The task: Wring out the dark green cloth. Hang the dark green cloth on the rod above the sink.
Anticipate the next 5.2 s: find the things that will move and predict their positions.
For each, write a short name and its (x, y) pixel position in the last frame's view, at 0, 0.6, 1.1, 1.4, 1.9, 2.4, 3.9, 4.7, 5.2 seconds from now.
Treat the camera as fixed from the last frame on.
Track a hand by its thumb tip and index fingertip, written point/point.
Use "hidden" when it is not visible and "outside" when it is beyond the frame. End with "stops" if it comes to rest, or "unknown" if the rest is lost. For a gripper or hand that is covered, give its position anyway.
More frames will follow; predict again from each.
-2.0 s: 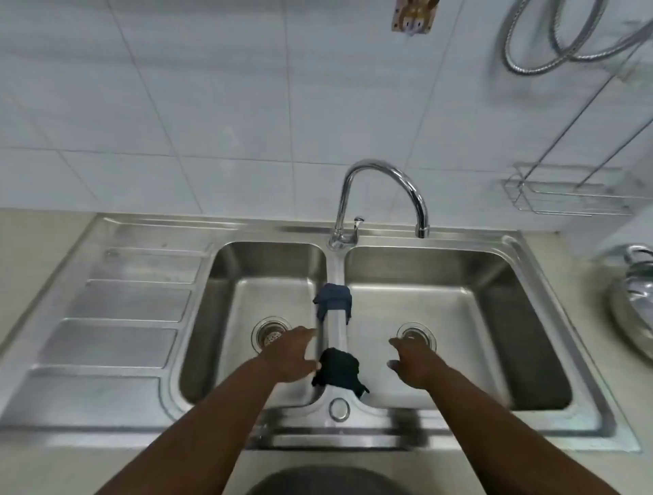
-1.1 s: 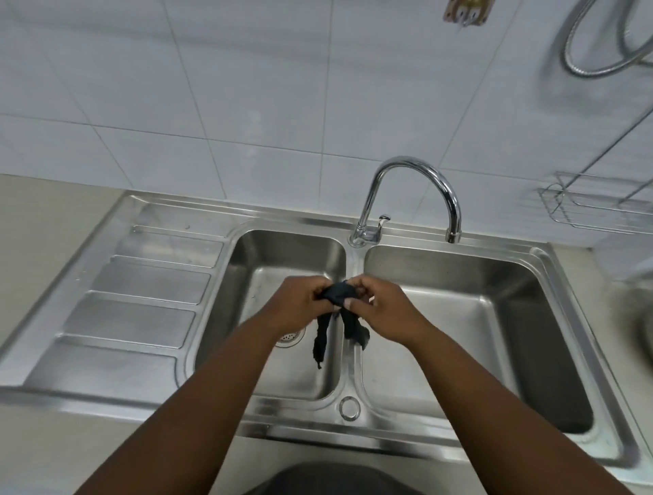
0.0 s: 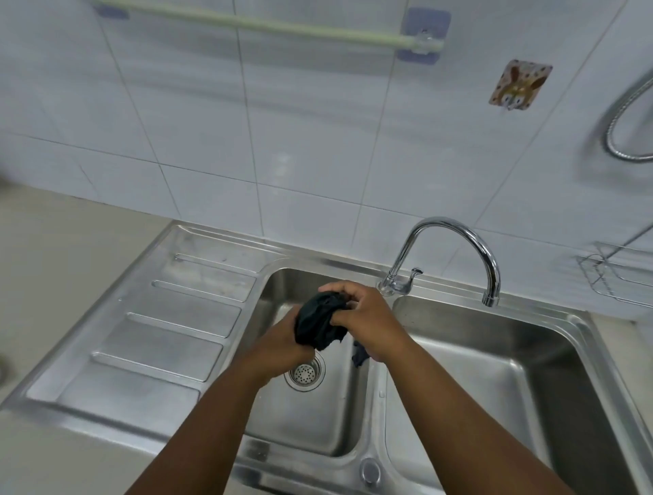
dark green cloth: (320, 319) (314, 327) (304, 338) (308, 345) (314, 351) (303, 350) (307, 284) (292, 282) (299, 381)
left hand: (314, 354)/(325, 314) (301, 318)/(303, 308) (296, 341)/(288, 337) (306, 367)/(308, 348) (302, 349)/(303, 341) (297, 364)/(294, 362) (256, 293)/(261, 286) (169, 243)/(172, 245) (207, 344)/(208, 348)
right hand: (335, 323)/(320, 294) (302, 308)/(301, 314) (304, 351)/(307, 350) (313, 356)/(315, 344) (302, 361)/(309, 362) (311, 353)/(307, 336) (336, 271)/(328, 267) (357, 225)/(349, 219) (366, 313)/(361, 314)

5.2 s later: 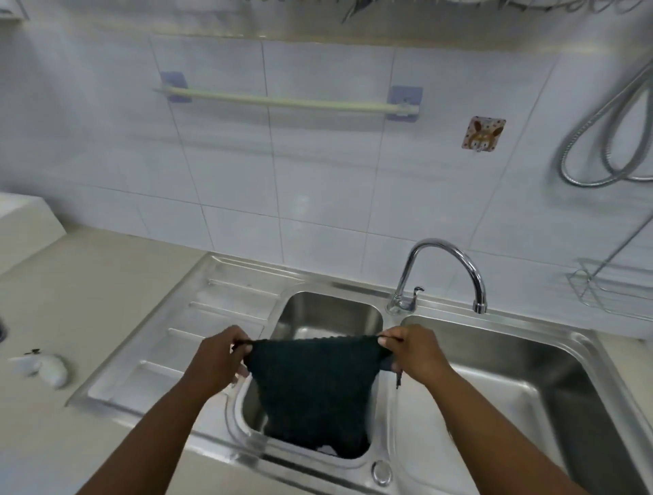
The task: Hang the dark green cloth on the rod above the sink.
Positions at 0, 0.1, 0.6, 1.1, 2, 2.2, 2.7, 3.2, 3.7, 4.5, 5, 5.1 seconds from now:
dark green cloth: (316, 390) (326, 369) (338, 417) (311, 312) (259, 243) (265, 179) (258, 123) (250, 86) (265, 85) (238, 86) (207, 91) (207, 91)
left hand: (247, 346)/(248, 348) (250, 310)/(251, 310) (262, 361)/(264, 363) (243, 329)/(244, 330) (230, 199)/(229, 197) (240, 152)/(241, 142) (226, 85)/(225, 80) (244, 71)/(240, 75) (237, 80)/(241, 70) (213, 99)/(208, 66) (205, 81)/(178, 41) (199, 64)/(170, 28)
right hand: (382, 340)/(378, 341) (394, 311)/(389, 308) (411, 362)/(407, 366) (389, 343)/(387, 353) (359, 226)/(358, 222) (336, 170)/(351, 144) (339, 90)/(340, 76) (313, 66)/(314, 73) (343, 66)/(348, 67) (296, 117)/(304, 67) (279, 57)/(290, 5) (274, 29)/outside

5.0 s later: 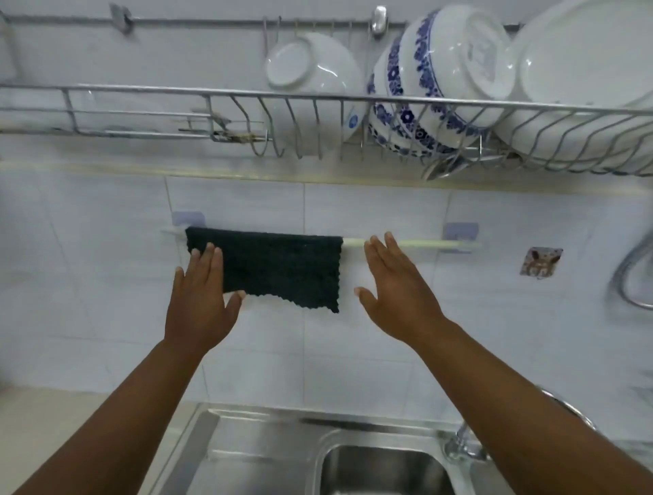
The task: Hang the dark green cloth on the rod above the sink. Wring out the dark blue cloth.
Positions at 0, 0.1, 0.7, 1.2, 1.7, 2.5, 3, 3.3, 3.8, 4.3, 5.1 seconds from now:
dark blue cloth: hidden (436, 466) (436, 466) outside outside outside outside outside outside outside outside
left hand: (242, 290)/(216, 250) (241, 277)/(212, 240) (328, 375)/(319, 346) outside outside outside outside outside outside outside outside
right hand: (357, 283)/(371, 235) (355, 257)/(369, 214) (383, 373)/(376, 342) outside outside outside outside outside outside outside outside

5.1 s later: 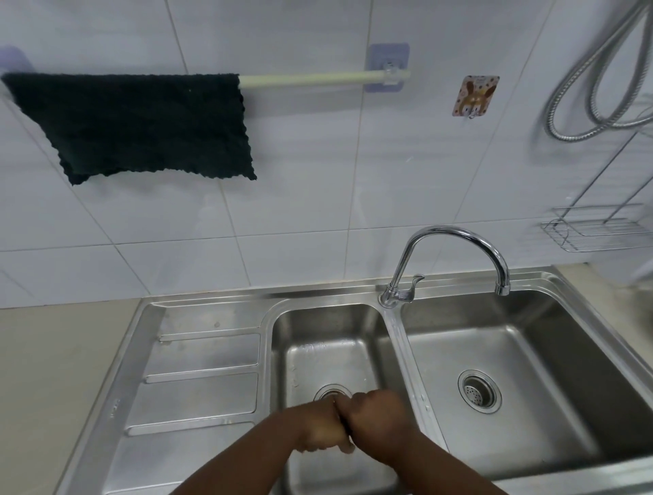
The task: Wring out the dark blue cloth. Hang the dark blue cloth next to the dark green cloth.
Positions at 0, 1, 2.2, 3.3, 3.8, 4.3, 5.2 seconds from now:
dark blue cloth: (343, 418) (338, 377) (387, 401) (357, 400) (337, 284) (332, 342) (335, 402)
left hand: (351, 453)/(342, 450) (287, 362)/(296, 348) (365, 372)/(368, 356) (280, 390)/(291, 399) (256, 317)/(270, 314) (245, 314)/(262, 314) (241, 385)/(253, 381)
right hand: (360, 446)/(360, 430) (375, 378)/(367, 374) (355, 352)/(367, 359) (434, 375)/(419, 379) (427, 310)/(414, 301) (419, 312)/(407, 306) (446, 370)/(434, 363)

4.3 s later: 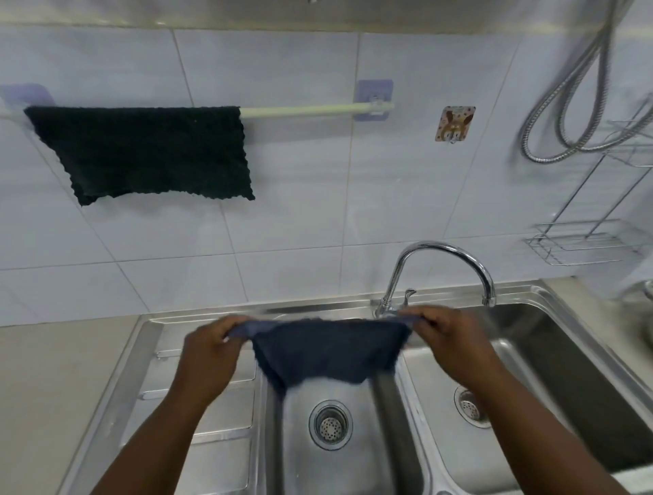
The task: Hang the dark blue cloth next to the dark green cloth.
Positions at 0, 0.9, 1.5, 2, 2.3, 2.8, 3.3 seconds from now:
dark blue cloth: (326, 349) (330, 408) (320, 250) (292, 186) (280, 172) (277, 150) (287, 149)
left hand: (245, 325)/(261, 323) (241, 394)/(253, 389) (228, 182)/(235, 177) (208, 149)/(216, 137) (200, 115)/(188, 137) (220, 101)/(214, 105) (219, 138)/(217, 110)
right hand: (407, 320)/(395, 314) (435, 377)/(424, 369) (408, 190)/(403, 180) (368, 148)/(358, 137) (351, 102)/(369, 117) (334, 91)/(339, 72) (349, 113)/(350, 114)

